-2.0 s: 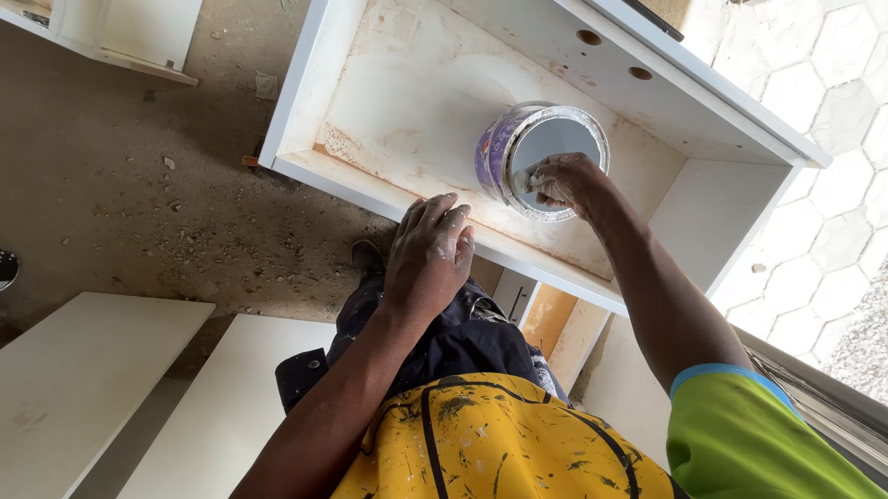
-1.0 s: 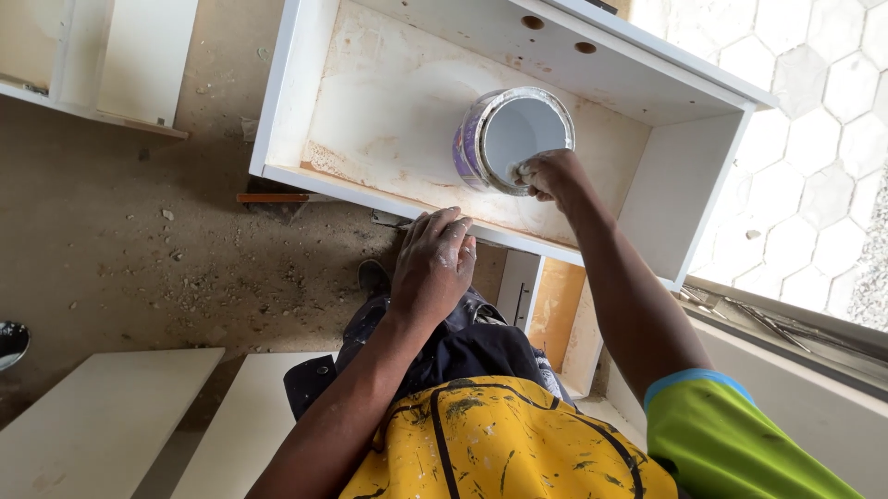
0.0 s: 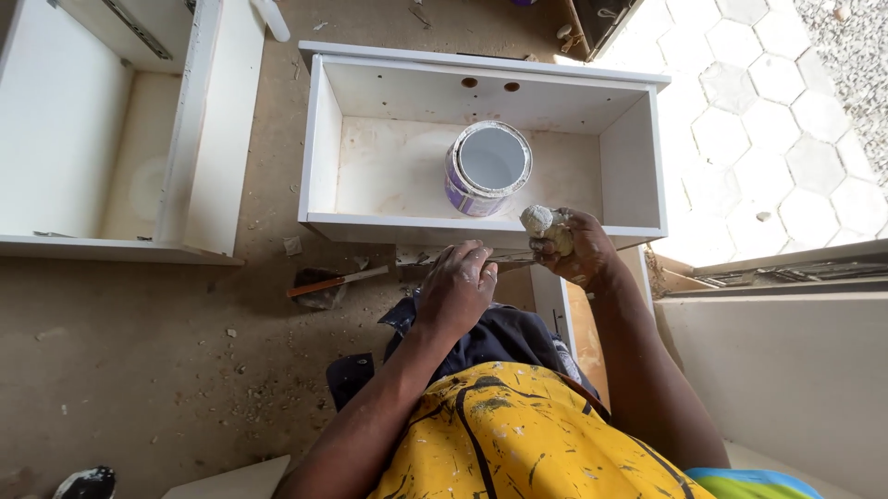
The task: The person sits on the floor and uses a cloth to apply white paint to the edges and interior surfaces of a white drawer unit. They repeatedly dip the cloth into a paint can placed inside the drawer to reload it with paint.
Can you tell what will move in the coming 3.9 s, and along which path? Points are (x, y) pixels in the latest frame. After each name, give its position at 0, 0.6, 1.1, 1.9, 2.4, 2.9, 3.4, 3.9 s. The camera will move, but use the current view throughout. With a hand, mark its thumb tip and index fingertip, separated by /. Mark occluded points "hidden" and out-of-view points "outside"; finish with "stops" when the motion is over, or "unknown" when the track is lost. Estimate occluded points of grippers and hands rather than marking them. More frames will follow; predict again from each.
paint-soaked white cloth wad: (544, 226) (622, 220) (712, 142) (660, 87) (670, 89) (664, 146) (669, 243) (673, 232)
left hand: (492, 267)/(489, 252) (562, 249)/(559, 233) (658, 181)/(652, 189) (628, 173)/(626, 175) (642, 163)/(636, 170) (647, 174)/(642, 181) (654, 187)/(654, 192) (616, 222)/(616, 228)
right hand: (554, 215)/(539, 220) (626, 219)/(620, 213) (716, 145)/(708, 135) (660, 90)/(654, 90) (671, 92)/(664, 89) (665, 150)/(659, 148) (671, 249)/(669, 244) (670, 234)/(667, 229)

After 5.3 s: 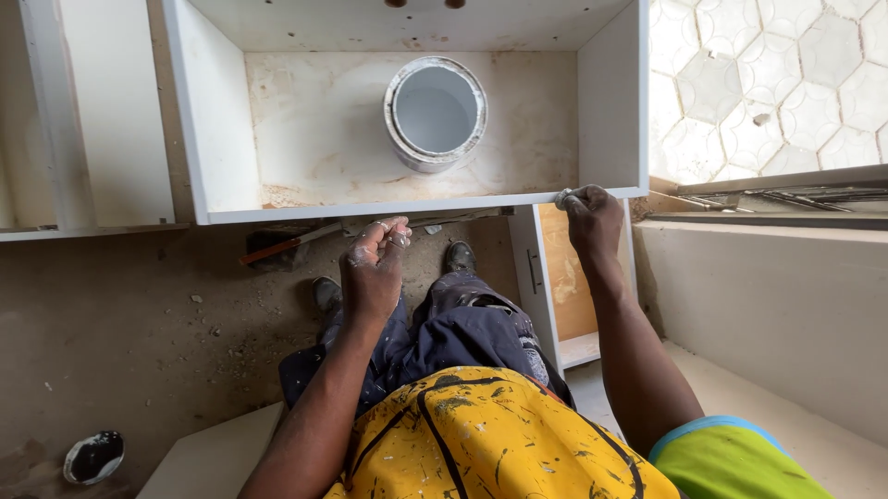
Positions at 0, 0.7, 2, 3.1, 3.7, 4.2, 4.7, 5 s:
paint-soaked white cloth wad: (566, 201) (289, 215) (430, 93) (426, 108) (439, 124) stops
left hand: (398, 230)/(406, 223) (140, 275)/(154, 266) (274, 140)/(289, 136) (294, 182)/(298, 161) (288, 189)/(293, 173) (297, 185)/(303, 168) (283, 181)/(290, 166) (267, 180)/(277, 167)
right hand: (562, 201)/(561, 200) (278, 219)/(285, 222) (431, 95)/(432, 96) (433, 114)/(433, 109) (433, 108)/(436, 115) (424, 126)/(429, 128) stops

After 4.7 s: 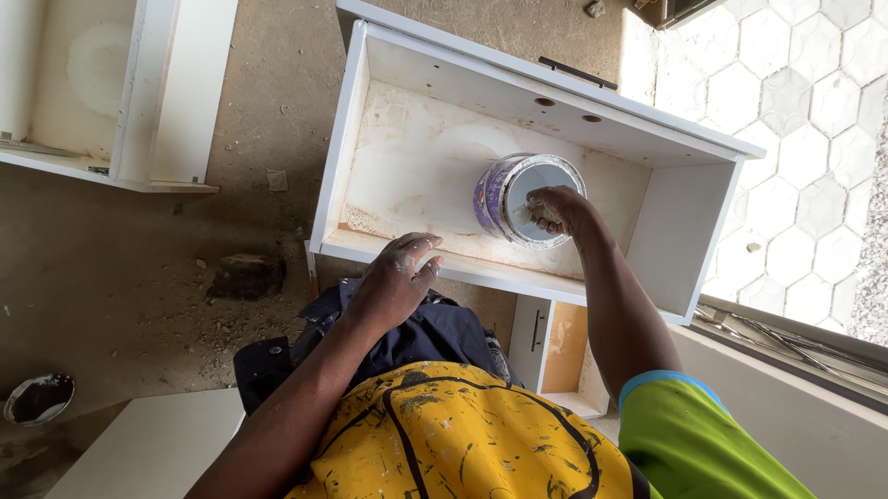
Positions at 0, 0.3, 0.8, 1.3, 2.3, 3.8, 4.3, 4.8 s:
paint-soaked white cloth wad: (540, 212) (533, 210) (527, 223) (460, 257) (384, 246) (413, 70) (425, 60) (413, 52)
left hand: (437, 258)/(440, 240) (427, 255)/(430, 239) (395, 251)/(404, 235) (286, 211)/(302, 208) (278, 170)/(296, 150) outside outside outside
right hand: (530, 202)/(530, 209) (524, 202)/(526, 210) (529, 213)/(527, 219) (471, 243)/(463, 251) (406, 232)/(384, 239) (411, 71)/(422, 65) (425, 54)/(431, 57) (409, 46)/(422, 51)

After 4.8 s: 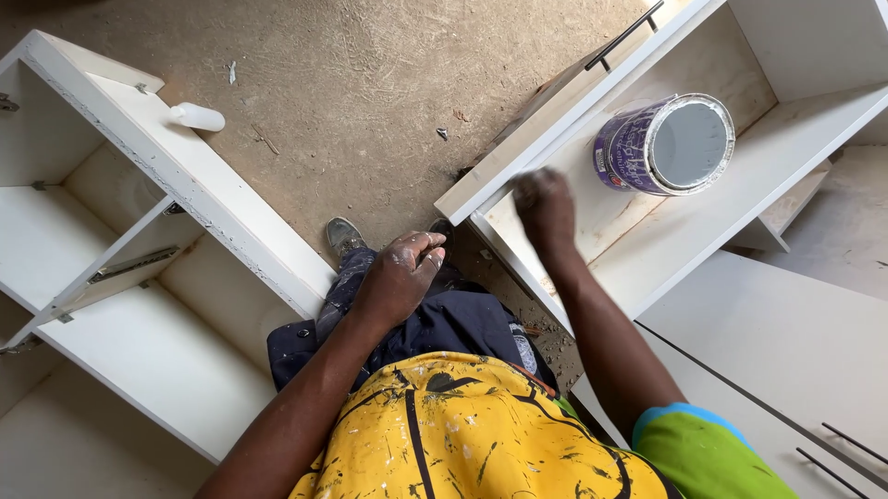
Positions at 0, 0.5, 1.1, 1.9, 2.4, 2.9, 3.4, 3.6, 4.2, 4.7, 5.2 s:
paint-soaked white cloth wad: (519, 190) (535, 172) (480, 222) (546, 144) (475, 227) (530, 214) (501, 183) (518, 194) (574, 131) (584, 22) (670, 53)
left hand: (441, 250)/(443, 240) (435, 246)/(440, 236) (426, 222)/(434, 216) (427, 233)/(434, 227) (407, 212)/(416, 207) (431, 178)/(441, 164) (391, 75)/(422, 80) (456, 67)/(481, 77) outside outside outside
right hand: (513, 190)/(521, 181) (534, 172)/(539, 166) (476, 218)/(481, 214) (544, 145)/(548, 134) (477, 223)/(472, 221) (544, 205)/(532, 200) (505, 182)/(508, 171) (524, 193)/(530, 183) (579, 135)/(582, 131) (588, 27)/(589, 27) (681, 54)/(678, 62)

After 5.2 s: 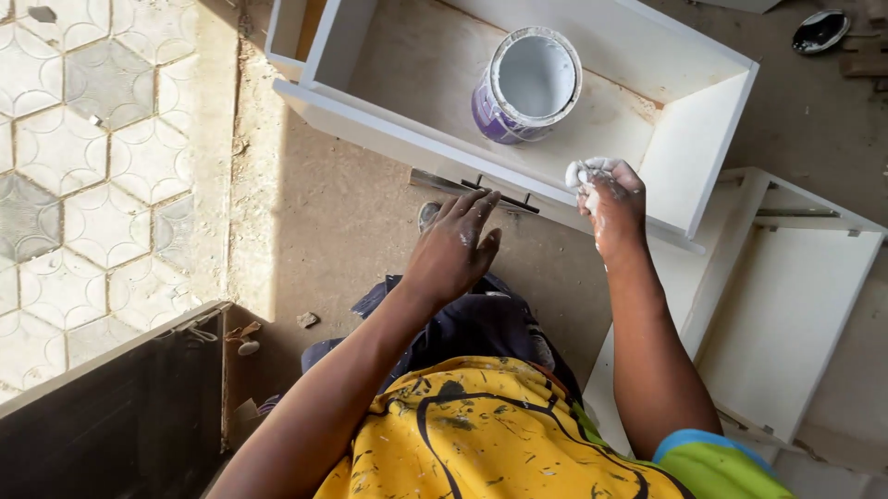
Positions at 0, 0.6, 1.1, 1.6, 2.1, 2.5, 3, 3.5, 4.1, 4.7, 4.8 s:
paint-soaked white cloth wad: (583, 180) (519, 83) (519, 95) (530, 95) (514, 101) (534, 98) (519, 112) (561, 102) (520, 73) (519, 83) (524, 89)
left hand: (496, 235)/(498, 196) (498, 147)/(492, 111) (495, 145)/(490, 113) (511, 150)/(507, 125) (511, 147)/(506, 127) (500, 136)/(495, 113) (507, 136)/(503, 115) (511, 140)/(507, 120) (503, 143)/(500, 114) (493, 144)/(489, 118) (495, 142)/(493, 117)
right hand: (581, 172)/(584, 169) (521, 87)/(521, 83) (521, 85)/(520, 92) (530, 85)/(526, 90) (515, 91)/(513, 96) (532, 93)/(526, 97) (517, 101)/(514, 108) (565, 98)/(559, 100) (520, 78)/(516, 75) (519, 78)/(521, 85) (523, 74)/(520, 88)

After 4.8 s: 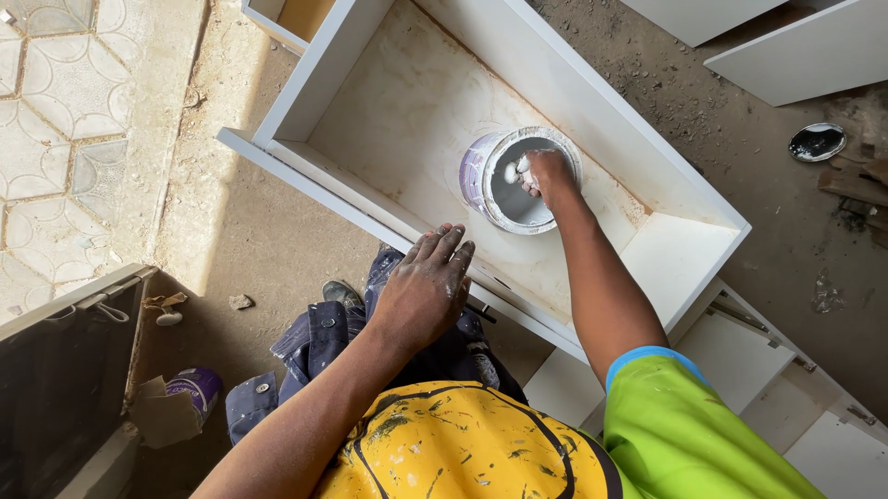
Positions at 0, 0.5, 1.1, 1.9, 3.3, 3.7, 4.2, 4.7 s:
paint-soaked white cloth wad: (520, 172) (533, 200) (531, 210) (520, 356) (578, 300) (562, 299) (535, 285) (534, 293)
left hand: (463, 282)/(470, 250) (469, 289)/(475, 256) (447, 294)/(450, 260) (442, 389)/(451, 355) (546, 406)/(532, 375) (541, 413)/(528, 383) stops
right hand: (523, 157)/(516, 168) (538, 198)/(533, 197) (528, 197)/(539, 193) (525, 342)/(513, 342) (577, 305)/(571, 296) (560, 303)/(552, 294) (544, 287)/(539, 282) (532, 288)/(531, 287)

